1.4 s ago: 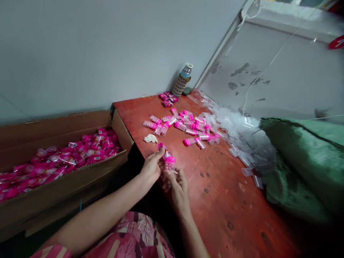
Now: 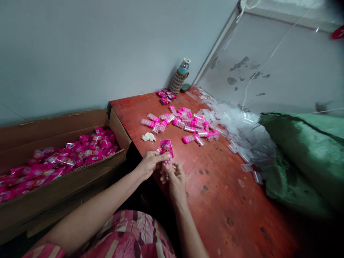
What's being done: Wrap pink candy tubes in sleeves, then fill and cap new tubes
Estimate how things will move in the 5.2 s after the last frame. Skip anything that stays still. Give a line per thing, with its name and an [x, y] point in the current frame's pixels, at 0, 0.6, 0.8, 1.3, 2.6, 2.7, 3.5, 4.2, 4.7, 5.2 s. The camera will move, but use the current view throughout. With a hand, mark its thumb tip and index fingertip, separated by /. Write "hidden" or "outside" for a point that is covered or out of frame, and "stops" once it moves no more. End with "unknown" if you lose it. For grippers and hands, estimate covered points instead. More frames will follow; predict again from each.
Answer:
pink printed sleeve: [167, 149] [117, 139] hidden hidden hidden hidden hidden hidden hidden hidden
pink-capped candy tube: [167, 156] [120, 139] hidden hidden hidden hidden hidden hidden hidden hidden
pink printed sleeve: hidden [157, 157] [157, 157] [165, 155] [159, 148] [160, 149] [164, 149] [161, 152] hidden hidden
pink-capped candy tube: [189, 138] [189, 138] [189, 138] [189, 138] [167, 163] [167, 163] [166, 160] [164, 159] hidden hidden
left hand: [169, 155]/[168, 161] [133, 144]/[140, 141] [155, 156]/[157, 148] [161, 158]/[165, 153] [158, 147]/[157, 148] [160, 147]/[158, 149] [167, 156]/[166, 163] [161, 158]/[162, 161] [159, 158]/[160, 150] [158, 155]/[162, 152]
right hand: [168, 166]/[168, 163] [171, 163]/[170, 165] [173, 164]/[171, 166] [170, 158]/[172, 155] [165, 167]/[163, 169] [165, 166]/[163, 168] [165, 164]/[162, 167] [166, 164]/[169, 160] unknown

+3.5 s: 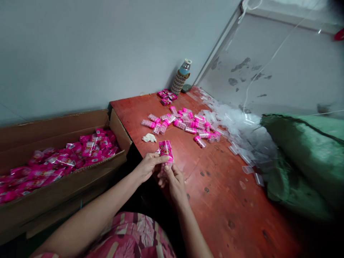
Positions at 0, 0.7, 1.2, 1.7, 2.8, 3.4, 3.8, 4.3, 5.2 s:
pink printed sleeve: hidden hidden [159, 158] [160, 158] [159, 154] stops
pink-capped candy tube: [199, 142] [199, 142] [199, 142] [199, 142] [197, 144] [168, 163] stops
left hand: [169, 158]/[167, 165] [162, 159]/[163, 163] [160, 159]/[161, 151] [159, 156]/[163, 153] [157, 150]/[156, 151] stops
right hand: [167, 166]/[163, 169] [167, 166]/[171, 162] unknown

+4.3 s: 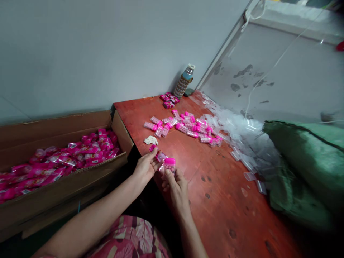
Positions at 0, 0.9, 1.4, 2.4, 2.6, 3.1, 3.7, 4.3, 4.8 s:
pink printed sleeve: [158, 153] [159, 155] [164, 154] [167, 154] [165, 155] [162, 153] [163, 160] hidden hidden
left hand: [157, 150]/[156, 151] [158, 151]/[158, 152] [163, 153]/[163, 156] [170, 162]/[169, 167] [169, 163]/[169, 165] [167, 160]/[167, 166] [165, 166]/[164, 174] [149, 151]/[150, 143] [161, 160]/[165, 157]
right hand: [168, 170]/[166, 173] [169, 171]/[167, 174] [167, 171]/[164, 173] [166, 171]/[163, 174] [167, 171]/[165, 171] [167, 172]/[166, 169] [166, 173]/[169, 167] [172, 169]/[171, 168] [169, 164]/[170, 161]

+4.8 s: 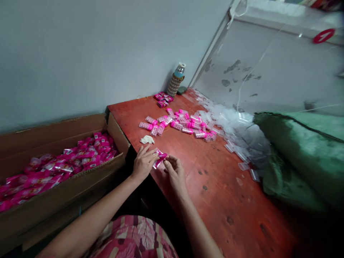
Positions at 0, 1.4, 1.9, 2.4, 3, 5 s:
pink printed sleeve: [160, 158] hidden hidden [158, 157] [156, 160] [171, 157]
pink-capped candy tube: hidden hidden [190, 166] [190, 166] [192, 179] hidden
right hand: [166, 161]/[167, 158] [192, 140]/[194, 133] [197, 115]/[196, 114] [195, 140]/[195, 135] [198, 170]/[204, 171] unknown

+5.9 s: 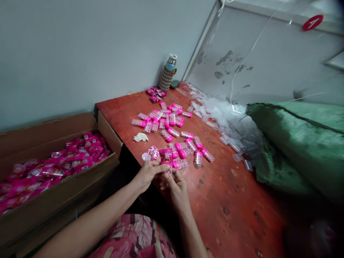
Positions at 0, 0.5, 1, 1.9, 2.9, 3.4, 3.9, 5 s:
pink printed sleeve: [166, 156] [155, 155] [155, 156] [163, 174] [157, 155] [131, 142] hidden hidden
pink-capped candy tube: [167, 168] [158, 167] [158, 166] [164, 176] [159, 164] [134, 147] hidden hidden
left hand: [169, 165]/[167, 172] [160, 164]/[160, 168] [161, 164]/[160, 167] [168, 179]/[161, 184] [162, 162]/[159, 166] [135, 152]/[139, 152] [151, 156]/[154, 152] [144, 153]/[145, 155]
right hand: [167, 174]/[166, 173] [162, 174]/[165, 171] [163, 176]/[164, 174] [167, 162]/[165, 164] [161, 175]/[162, 174] [164, 173]/[167, 173] [163, 171]/[163, 176] [155, 153]/[160, 146]

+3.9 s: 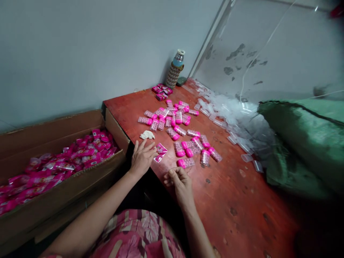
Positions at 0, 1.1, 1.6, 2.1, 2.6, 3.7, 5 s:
pink printed sleeve: [160, 152] [153, 149] [160, 168] [157, 160] [158, 154] [160, 154] [170, 154]
pink-capped candy tube: [185, 163] [185, 163] [185, 163] [185, 161] [174, 170] [171, 168] [171, 164]
left hand: [158, 154]/[161, 149] [152, 150]/[152, 153] [161, 167]/[162, 170] [159, 158]/[158, 160] [158, 151]/[158, 152] [159, 150]/[159, 152] [173, 163]/[172, 169]
right hand: [171, 169]/[170, 174] [162, 151]/[167, 144] [165, 167]/[165, 162] [190, 164]/[186, 159] [173, 174]/[174, 173] [169, 171]/[171, 171] [169, 170]/[169, 173]

